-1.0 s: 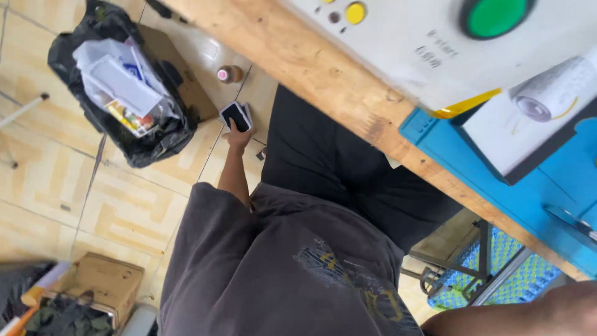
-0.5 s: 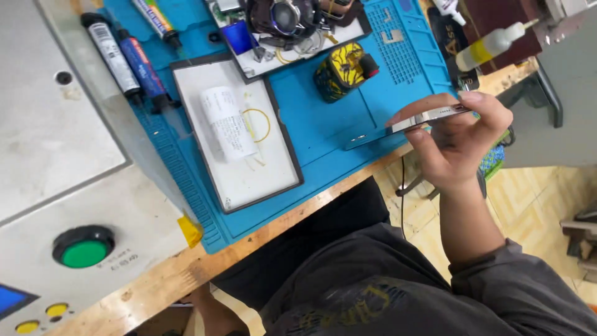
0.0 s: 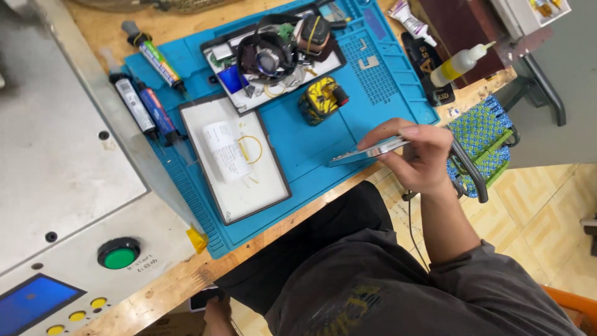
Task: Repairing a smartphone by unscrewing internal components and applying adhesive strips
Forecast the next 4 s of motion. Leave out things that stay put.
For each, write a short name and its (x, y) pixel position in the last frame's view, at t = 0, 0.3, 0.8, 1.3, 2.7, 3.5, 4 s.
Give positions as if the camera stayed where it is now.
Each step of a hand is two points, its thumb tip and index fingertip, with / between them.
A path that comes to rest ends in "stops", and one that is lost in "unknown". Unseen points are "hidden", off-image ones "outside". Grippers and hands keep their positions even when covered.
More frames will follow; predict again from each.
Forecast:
silver smartphone: (371, 151) (404, 153) (430, 139) (439, 133) (442, 141) (435, 142) (442, 135)
right hand: (377, 153)/(405, 133) (400, 154)/(437, 131) (440, 147)/(441, 95) (410, 40)/(419, 37) (419, 41)/(427, 50) (425, 32)/(427, 39) (448, 73)/(447, 79)

